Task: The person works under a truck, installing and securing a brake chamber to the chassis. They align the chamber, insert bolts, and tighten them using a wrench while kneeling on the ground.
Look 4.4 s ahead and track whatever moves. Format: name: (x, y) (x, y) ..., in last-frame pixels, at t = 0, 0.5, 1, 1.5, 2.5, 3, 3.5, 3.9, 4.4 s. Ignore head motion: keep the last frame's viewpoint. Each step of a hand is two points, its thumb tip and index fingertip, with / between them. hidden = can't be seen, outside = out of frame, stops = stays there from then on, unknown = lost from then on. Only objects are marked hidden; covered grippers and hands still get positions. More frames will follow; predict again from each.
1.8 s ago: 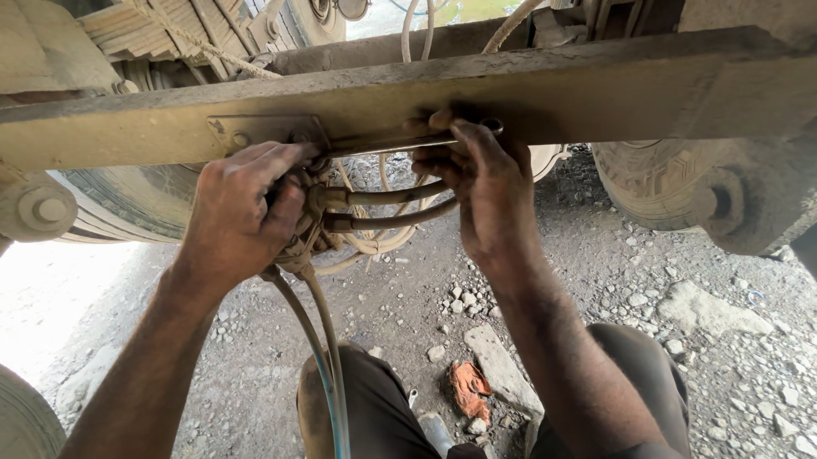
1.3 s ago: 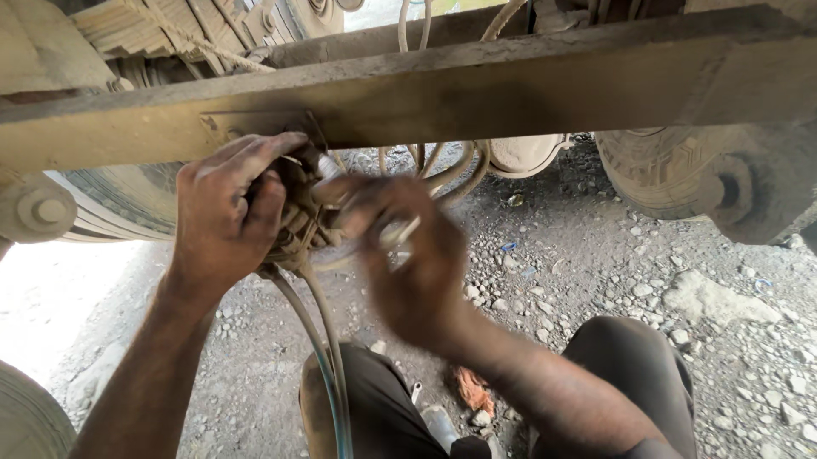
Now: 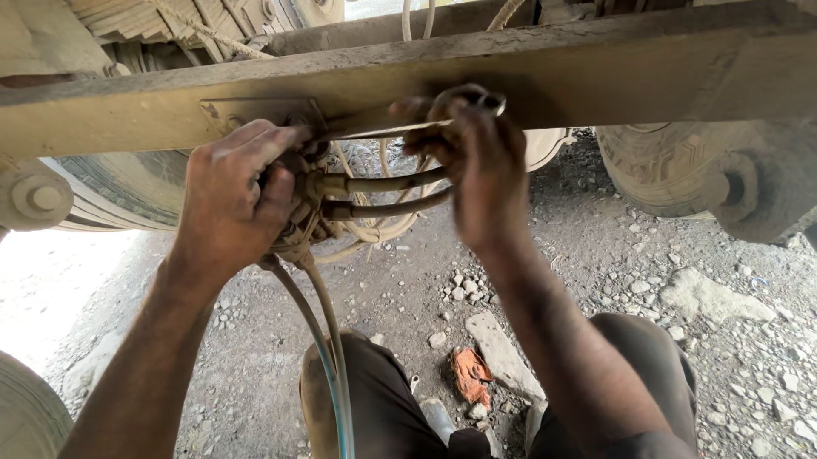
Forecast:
steel ring wrench: (402, 129) (316, 216) (403, 126) (360, 185) (317, 223) (409, 140) (391, 165) (402, 153) (398, 150)
right hand: (457, 93)/(432, 101) (296, 242)/(305, 221) (474, 94)/(434, 103) (375, 199)/(359, 199) (301, 279)/(313, 271) (498, 99)/(452, 113) (438, 169)/(400, 193) (474, 142)/(418, 160) (446, 156)/(420, 168)

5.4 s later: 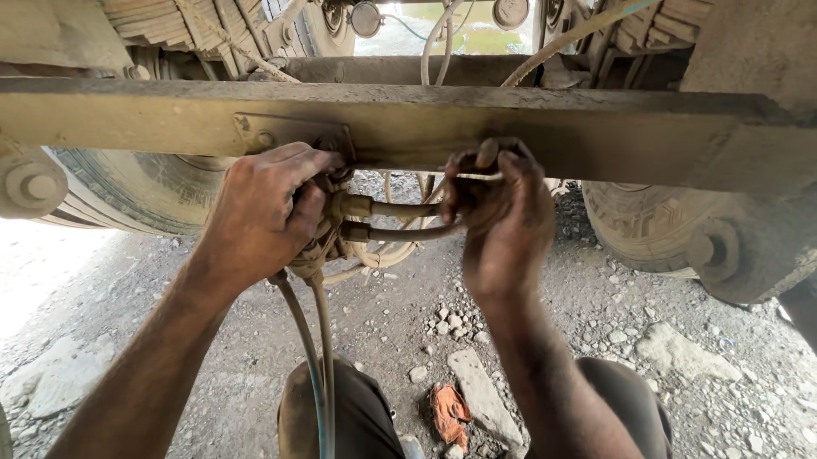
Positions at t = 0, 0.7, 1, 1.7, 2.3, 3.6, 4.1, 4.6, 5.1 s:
steel ring wrench: (428, 172) (430, 178) (337, 234) (360, 221) (425, 170) (424, 184) (355, 232) (437, 163) (361, 230)
left hand: (314, 189)/(331, 155) (313, 193)/(326, 158) (312, 193)/(334, 159) (315, 191)/(333, 161) (316, 198)/(328, 161) (332, 179)/(337, 151) (317, 186)/(337, 160) (336, 184)/(334, 155) (326, 188)/(339, 159)
right hand: (514, 150)/(478, 157) (515, 164)/(481, 174) (316, 301)/(329, 299) (378, 255)/(362, 263) (517, 152)/(481, 162) (488, 205)/(450, 215) (358, 292)/(347, 289) (529, 142)/(500, 161) (370, 263)/(369, 278)

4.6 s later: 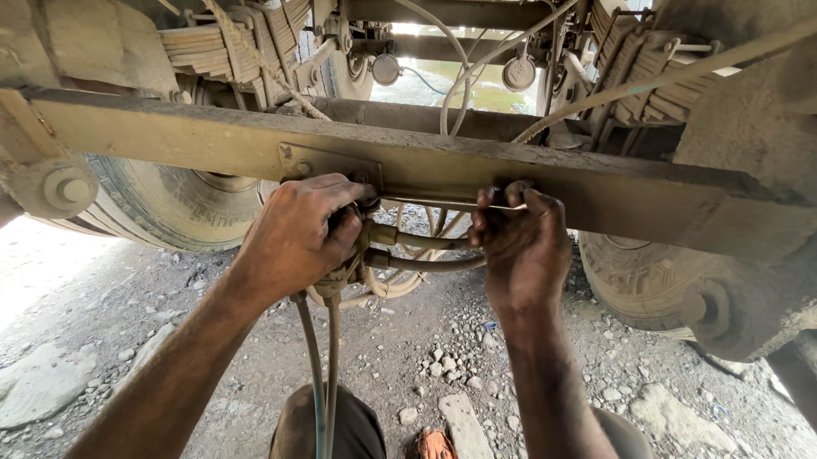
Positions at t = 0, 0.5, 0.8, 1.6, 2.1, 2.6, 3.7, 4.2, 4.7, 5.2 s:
steel ring wrench: (453, 205) (390, 256) (433, 236) (449, 212) (413, 250) (447, 211) (450, 200) (394, 255) (448, 213) (436, 225)
left hand: (362, 215)/(362, 190) (353, 217)/(366, 194) (351, 214)/(369, 187) (347, 213)/(362, 185) (345, 213)/(366, 187) (349, 217)/(363, 191) (345, 217)/(363, 189) stops
right hand: (534, 195)/(509, 208) (399, 285)/(391, 300) (484, 269)/(445, 270) (506, 217)/(478, 219) (446, 291)/(421, 300) (517, 206)/(493, 206) (539, 188)/(507, 195) (403, 287)/(390, 291) (531, 200)/(480, 201) (486, 237)/(456, 243)

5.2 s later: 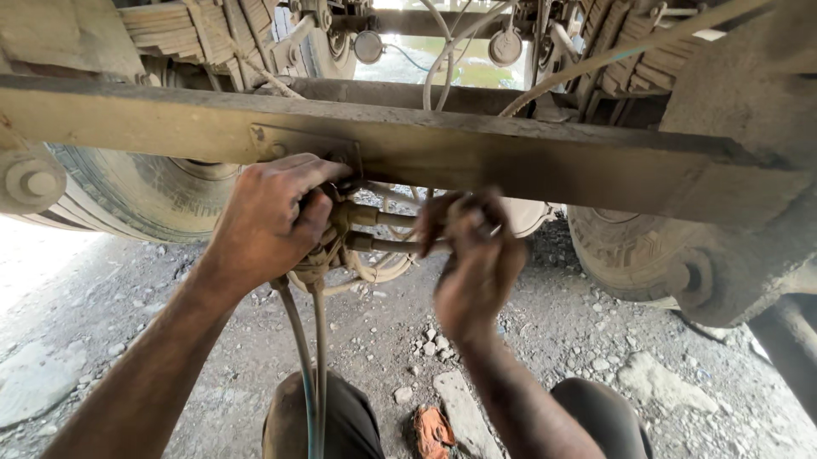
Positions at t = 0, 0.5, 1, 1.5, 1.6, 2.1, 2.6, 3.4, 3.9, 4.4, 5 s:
steel ring wrench: (419, 204) (369, 236) (429, 186) (426, 198) (432, 186) (383, 229) (432, 182) (394, 229) (436, 181) (423, 198) (402, 203)
left hand: (322, 196)/(338, 167) (327, 199)/(348, 171) (322, 196)/(340, 170) (320, 194)/(344, 166) (323, 196)/(342, 168) (313, 194)/(338, 174) (312, 196)/(339, 173) (327, 185)/(349, 168) (319, 191)/(336, 162) (329, 192)/(343, 169) (328, 177)/(343, 161)
right hand: (472, 215)/(441, 223) (369, 280)/(363, 291) (527, 160)/(486, 167) (490, 215)/(453, 227) (512, 179)/(482, 201) (395, 274)/(379, 272) (520, 165)/(491, 171) (414, 265)/(396, 260) (519, 169)/(490, 187) (494, 204)/(472, 220) (470, 224)/(450, 222)

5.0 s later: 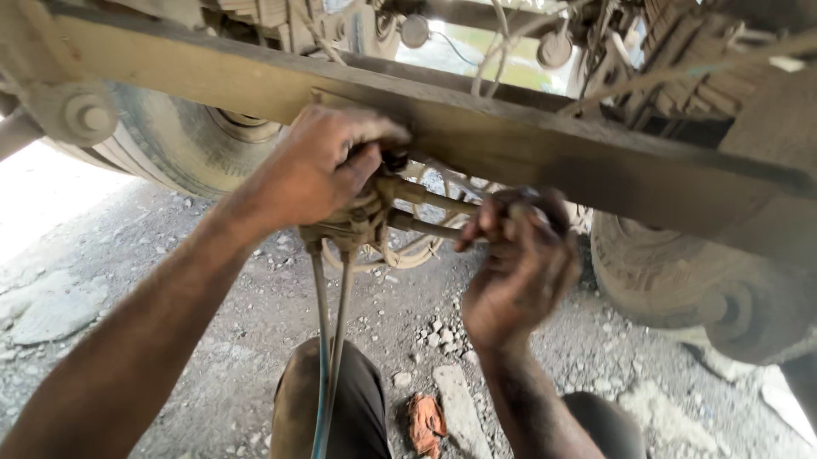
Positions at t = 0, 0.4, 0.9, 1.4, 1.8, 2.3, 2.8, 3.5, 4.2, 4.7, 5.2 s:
steel ring wrench: (466, 186) (397, 202) (360, 206) (215, 278) (249, 280) (357, 219) (242, 276) (353, 230) (258, 262) (278, 254) (163, 248)
left hand: (385, 149)/(402, 135) (296, 178)/(315, 160) (280, 204)/(284, 179) (287, 200)/(287, 181) (265, 187)/(266, 175) (293, 202)/(280, 191) (268, 191)/(272, 182) (288, 207)/(290, 186) (274, 204)/(284, 184) (282, 201)/(289, 178) (243, 189)/(239, 171)
right hand: (534, 218)/(511, 213) (480, 217)/(456, 225) (452, 223)/(424, 243) (157, 345)/(168, 314) (180, 358)/(209, 353) (452, 271)/(421, 267) (199, 364)/(234, 358) (443, 242)/(426, 277) (235, 340)/(247, 318) (306, 326)/(292, 278) (99, 319)/(97, 287)

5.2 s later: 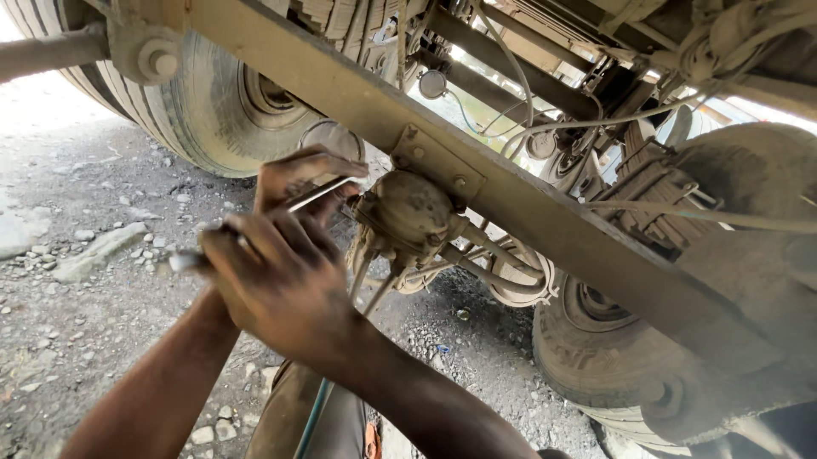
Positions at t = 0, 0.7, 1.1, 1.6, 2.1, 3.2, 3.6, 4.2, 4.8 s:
steel ring wrench: (274, 214) (330, 257) (333, 259) (273, 145) (274, 176) (250, 164) (356, 256) (337, 254) (294, 136)
left hand: (360, 186)/(362, 170) (358, 241)/(329, 195) (357, 234)/(345, 220) (251, 117)/(266, 122) (262, 173)/(280, 163) (218, 152)/(249, 165) (395, 257)/(377, 244) (358, 260)/(363, 250) (270, 106)/(285, 114)
right hand: (196, 262)/(209, 232) (318, 273)/(320, 240) (395, 221)/(371, 189) (396, 217)/(383, 195) (396, 225)/(387, 198) (400, 230)/(391, 198) (385, 217)/(371, 187) (397, 211)/(374, 183) (388, 217)/(372, 190)

